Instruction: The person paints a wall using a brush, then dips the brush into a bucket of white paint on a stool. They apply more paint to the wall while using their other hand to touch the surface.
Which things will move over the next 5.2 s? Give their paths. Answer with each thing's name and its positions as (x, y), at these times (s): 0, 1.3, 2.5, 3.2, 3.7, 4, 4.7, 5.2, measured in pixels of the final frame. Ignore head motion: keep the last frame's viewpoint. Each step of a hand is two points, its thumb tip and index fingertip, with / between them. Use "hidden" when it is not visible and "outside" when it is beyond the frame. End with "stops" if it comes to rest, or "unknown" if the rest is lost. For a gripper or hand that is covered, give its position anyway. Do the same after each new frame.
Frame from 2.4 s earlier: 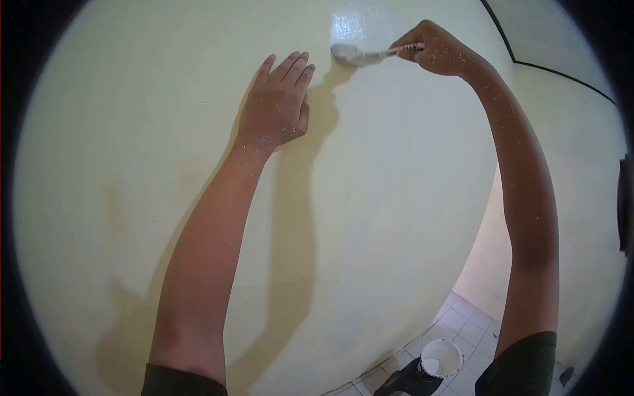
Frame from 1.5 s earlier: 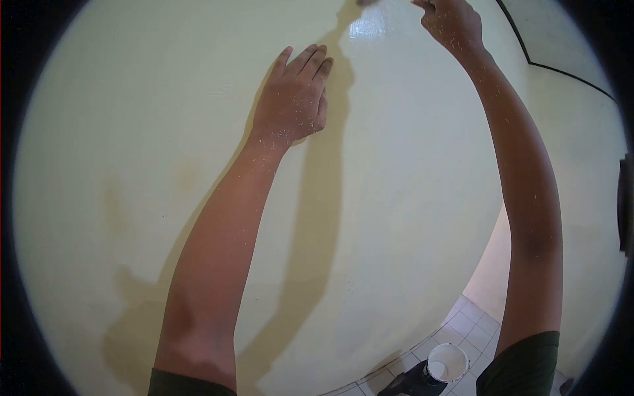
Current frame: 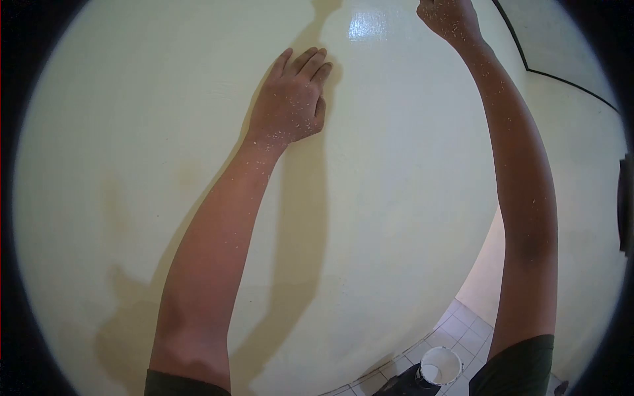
paint-covered flat paintbrush: hidden hidden (424, 10) (400, 134) (392, 74) (385, 41) (385, 54) (387, 5)
right hand: outside outside (425, 16)/(420, 12) (423, 117)/(415, 116) (421, 7)/outside (414, 46)/(404, 40) (413, 38)/(404, 32) (426, 18)/(412, 14)

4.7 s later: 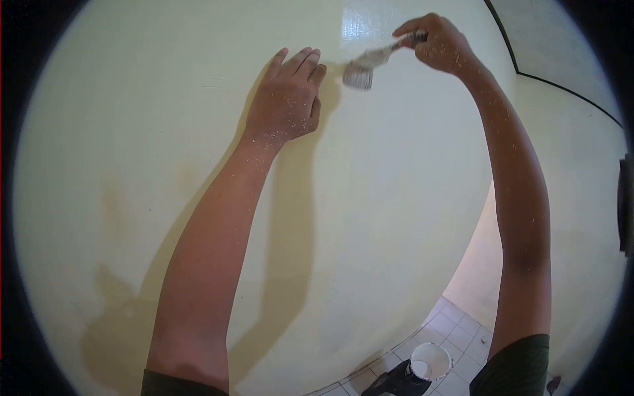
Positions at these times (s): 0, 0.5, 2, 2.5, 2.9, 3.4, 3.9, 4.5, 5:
paint-covered flat paintbrush: (378, 55) (383, 8) (390, 16) (401, 154) (405, 26) (397, 59) (389, 79) outside (390, 122)
right hand: (407, 41)/(398, 34) (421, 22)/(407, 18) (419, 31)/(411, 25) (423, 132)/(413, 131) (437, 38)/(430, 29) (425, 53)/(414, 49) (416, 64)/(407, 63) (407, 2)/outside (418, 106)/(404, 106)

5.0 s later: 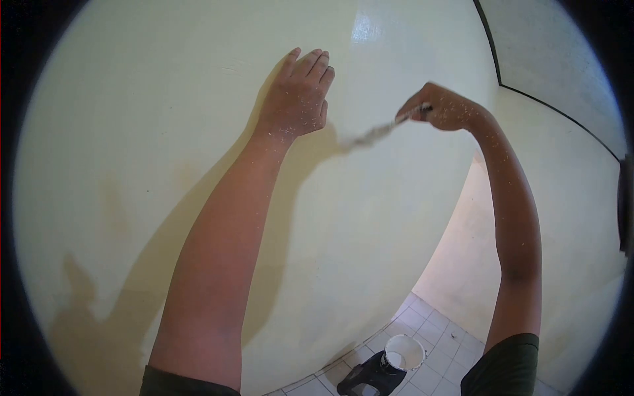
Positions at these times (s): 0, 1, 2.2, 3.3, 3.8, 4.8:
paint-covered flat paintbrush: (383, 130) (395, 49) outside (416, 357) (412, 365) (406, 362)
left hand: (315, 95)/(328, 69) (310, 87)/(329, 59) outside (410, 373)/(408, 375) (404, 369)/(402, 370) (390, 366)/(385, 367)
right hand: (410, 118)/(397, 117) (418, 66)/(410, 52) outside (420, 359)/(411, 372) (415, 365)/(408, 377) (412, 363)/(404, 376)

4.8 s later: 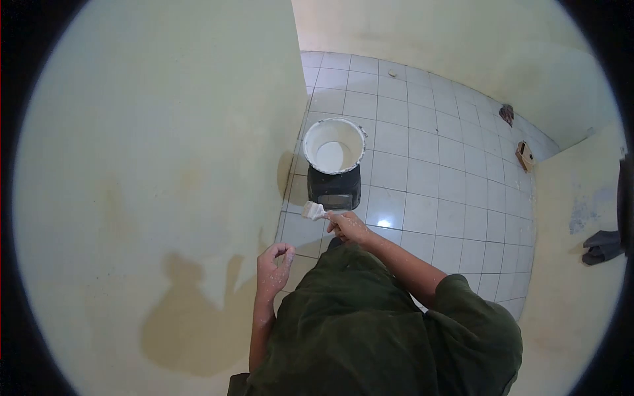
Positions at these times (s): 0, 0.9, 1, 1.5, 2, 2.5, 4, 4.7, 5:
paint-covered flat paintbrush: (319, 213) (342, 150) (345, 150) (339, 149) (335, 154) (332, 158) (349, 161) stops
left hand: (292, 250)/(289, 250) (316, 168)/(314, 166) (319, 162)/(318, 160) (334, 157)/(333, 156) (333, 158)/(332, 158) (334, 159)/(333, 159) (352, 159)/(349, 158) stops
right hand: (327, 212)/(330, 232) (348, 148)/(353, 160) (348, 148)/(356, 157) (337, 146)/(347, 151) (333, 152)/(342, 154) (331, 156)/(340, 158) (354, 164)/(359, 168) stops

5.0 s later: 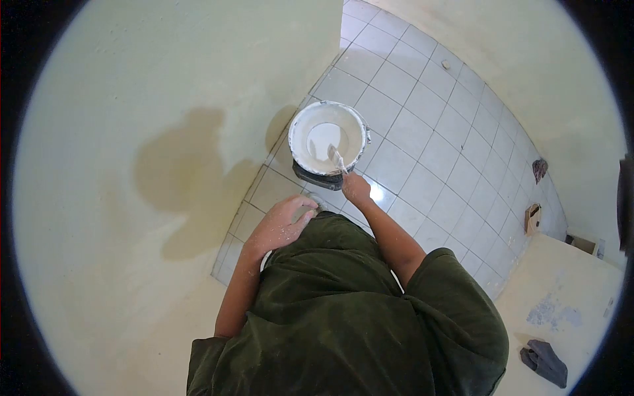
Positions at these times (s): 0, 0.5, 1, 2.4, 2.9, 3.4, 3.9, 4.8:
paint-covered flat paintbrush: (339, 160) (344, 168) (345, 165) (193, 193) (137, 289) (106, 260) (86, 256) (49, 301)
left hand: (311, 215)/(313, 206) (315, 212)/(317, 203) (319, 212)/(320, 202) (219, 276)/(217, 264) (180, 323)/(177, 315) (159, 316)/(156, 307) (95, 324)/(87, 319) (74, 315)/(64, 310)
right hand: (343, 176)/(348, 183) (345, 177)/(350, 185) (346, 175)/(350, 183) (209, 202)/(219, 210) (156, 302)/(164, 304) (125, 275)/(133, 280) (101, 271)/(99, 267) (62, 315)/(63, 310)

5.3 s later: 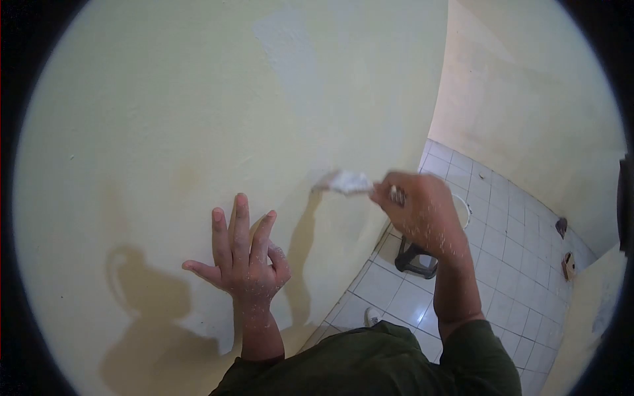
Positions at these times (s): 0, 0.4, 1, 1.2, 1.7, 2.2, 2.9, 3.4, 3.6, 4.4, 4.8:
paint-covered flat paintbrush: (355, 184) (349, 41) (363, 238) (360, 167) (347, 193) (353, 222) (331, 58) outside hidden (320, 40) (333, 141)
left hand: (257, 243)/(268, 214) (258, 246)/(269, 223) (261, 244)/(276, 223) (264, 244)/(280, 224) (266, 247)/(282, 238) (268, 247)/(282, 237) (278, 250)/(291, 248) (274, 253)/(291, 238) (276, 257)/(293, 240) (198, 106)/(181, 37) (194, 110)/(186, 34)
right hand: (379, 195)/(386, 193) (383, 72)/(386, 75) (374, 240)/(378, 240) (378, 175)/(381, 174) (363, 217)/(367, 223) (366, 232)/(369, 227) (355, 85)/(358, 70) outside outside (368, 98)/(349, 71) (370, 186)/(355, 158)

